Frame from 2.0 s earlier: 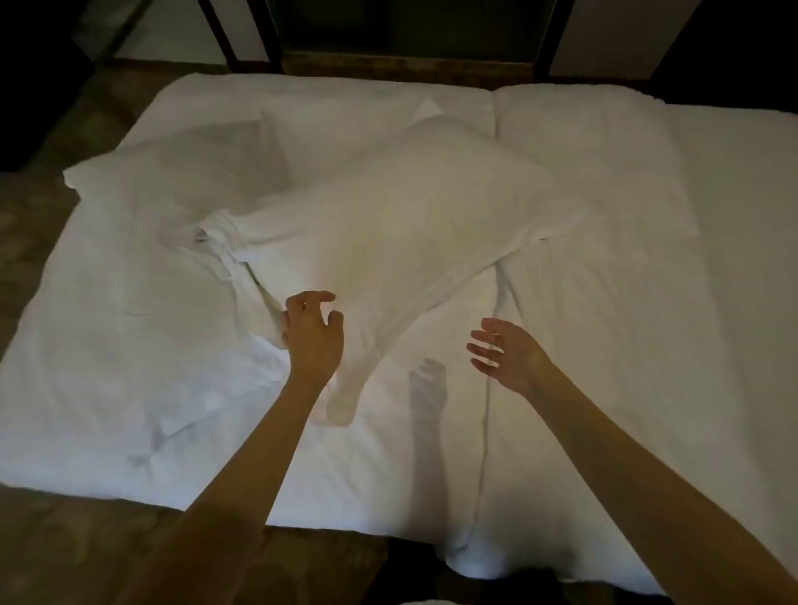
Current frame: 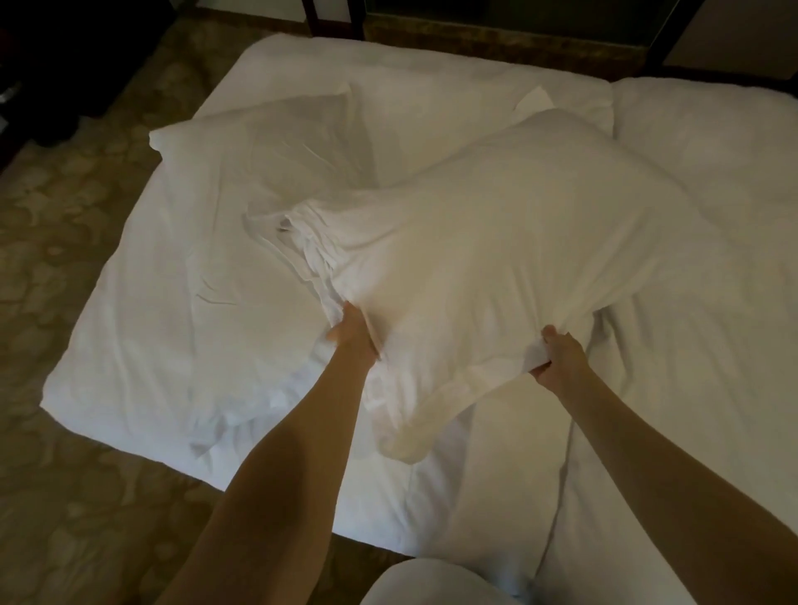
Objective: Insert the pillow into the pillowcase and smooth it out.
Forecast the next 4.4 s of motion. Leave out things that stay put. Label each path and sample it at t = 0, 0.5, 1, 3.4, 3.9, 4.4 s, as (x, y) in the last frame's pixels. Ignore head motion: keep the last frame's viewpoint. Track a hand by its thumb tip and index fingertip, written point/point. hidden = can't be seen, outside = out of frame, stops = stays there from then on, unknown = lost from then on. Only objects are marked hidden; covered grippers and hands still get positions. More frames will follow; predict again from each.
white pillow with wide border: (486, 250) (488, 255) (494, 258) outside outside outside
left hand: (351, 302)/(357, 322) (370, 315)/(360, 309) (355, 279)/(365, 279) unknown

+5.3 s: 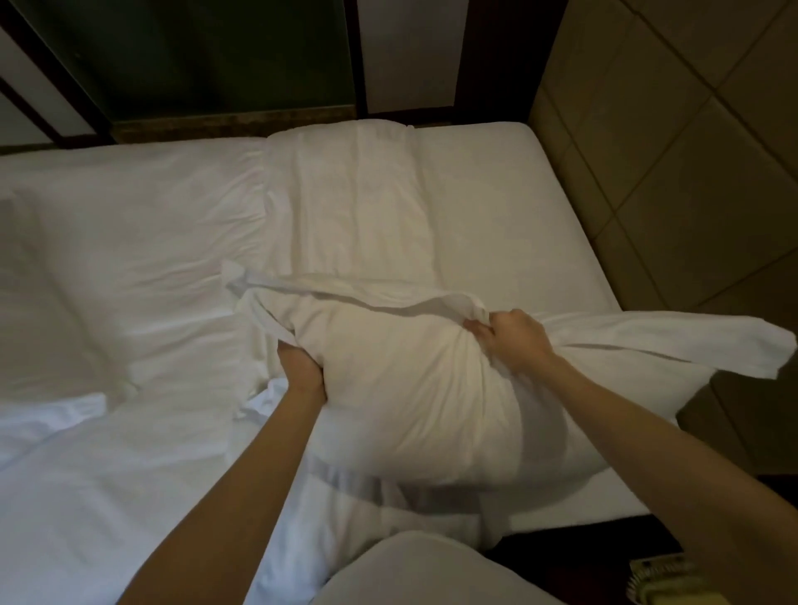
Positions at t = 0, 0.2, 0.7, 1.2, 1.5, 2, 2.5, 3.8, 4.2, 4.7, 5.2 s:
white pillow with wide border: (474, 393) (455, 358) (446, 253) (502, 209) (543, 170) (537, 208) (525, 216) (568, 125) (528, 174) (542, 158) (531, 161)
left hand: (283, 331)/(298, 325) (288, 281)/(293, 276) (360, 199)/(340, 189) (449, 155)/(432, 163) (486, 114)/(476, 123) (525, 163)/(511, 165) (531, 182)/(495, 196) (505, 83)/(513, 87) (516, 142)/(498, 142) (539, 133)/(516, 135) (544, 162)/(521, 152)
right hand: (467, 318)/(488, 329) (474, 267)/(495, 289) (497, 116)/(499, 133) (575, 4)/(566, 20) outside (595, 153)/(638, 153) (583, 179)/(611, 182) outside/(667, 1) (617, 134)/(628, 127) (658, 66)/(652, 67) (606, 155)/(604, 135)

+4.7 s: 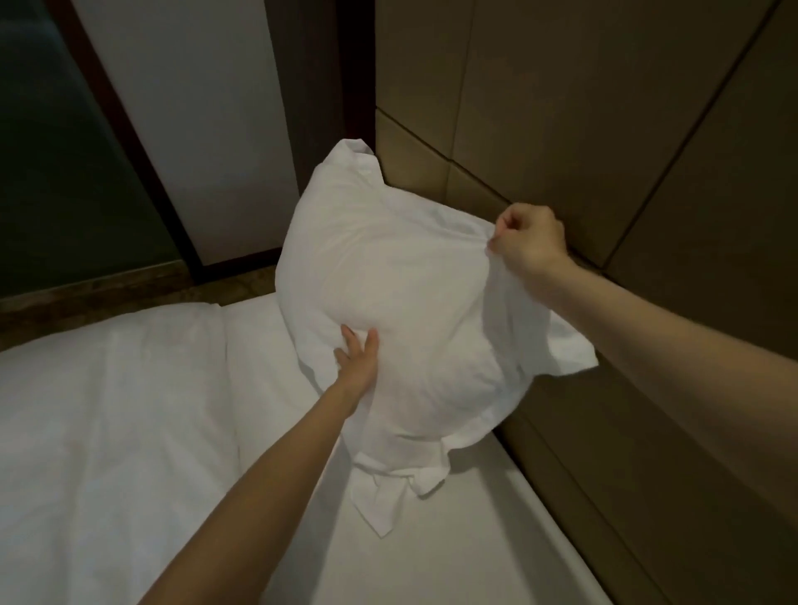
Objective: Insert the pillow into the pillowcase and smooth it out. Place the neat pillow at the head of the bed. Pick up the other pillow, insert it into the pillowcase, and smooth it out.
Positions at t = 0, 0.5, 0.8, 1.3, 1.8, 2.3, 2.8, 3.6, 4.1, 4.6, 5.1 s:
white pillow with wide border: (405, 306) (394, 310) (399, 311) (397, 286) stops
left hand: (373, 328)/(344, 327) (394, 368)/(358, 349) (384, 408)/(366, 386) (335, 460)/(361, 454) unknown
right hand: (505, 235)/(498, 242) (477, 364)/(464, 327) (493, 365)/(476, 331) (515, 438)/(495, 436) unknown

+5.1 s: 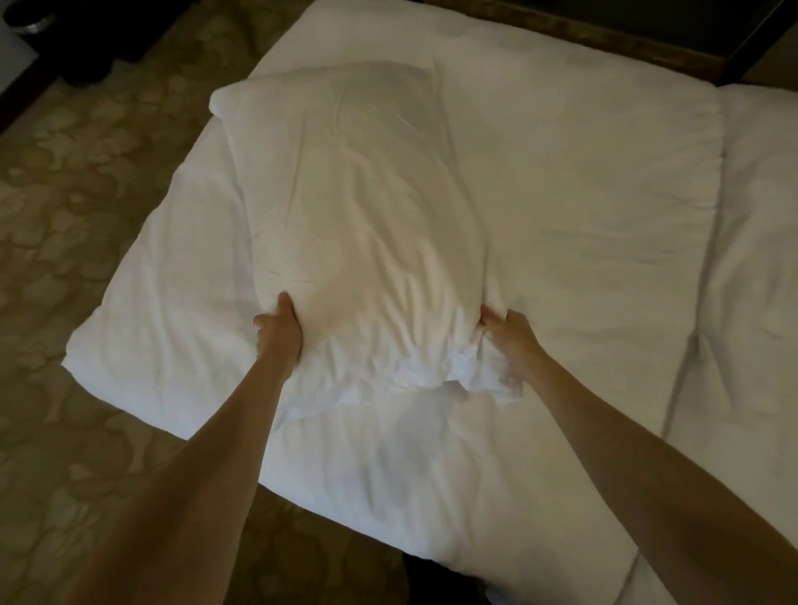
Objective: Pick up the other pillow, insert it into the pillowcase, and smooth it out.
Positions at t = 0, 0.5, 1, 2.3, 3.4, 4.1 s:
white pillow: (362, 231) (426, 325) (438, 355) (450, 379) outside outside
left hand: (280, 298)/(266, 317) (347, 444)/(351, 455) (363, 510)/(354, 518) (362, 338)/(369, 352) outside outside
right hand: (476, 304)/(483, 317) (610, 446)/(601, 448) (639, 503)/(638, 504) (610, 329)/(606, 363) outside unknown

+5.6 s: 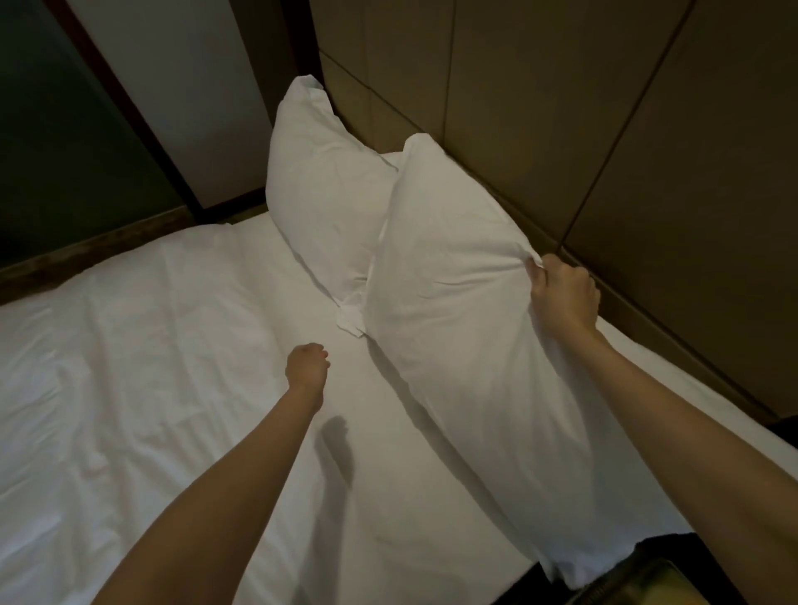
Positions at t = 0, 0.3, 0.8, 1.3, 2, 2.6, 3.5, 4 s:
white pillow with wide border: (330, 200) (330, 200) (330, 200) (330, 200) (330, 200) (330, 200) (331, 184) (328, 181)
left hand: (316, 357)/(325, 355) (307, 367)/(321, 366) (266, 371)/(280, 366) (256, 302)/(271, 297) (344, 285)/(354, 282) (309, 292)/(324, 287) (289, 270)/(301, 266) (288, 258)/(302, 255)
right hand: (535, 258)/(545, 273) (518, 313)/(516, 307) (512, 328)/(521, 305) (412, 265)/(409, 244) (479, 313)/(484, 286) (429, 283)/(424, 271) (389, 203)/(400, 182) (403, 191)/(404, 190)

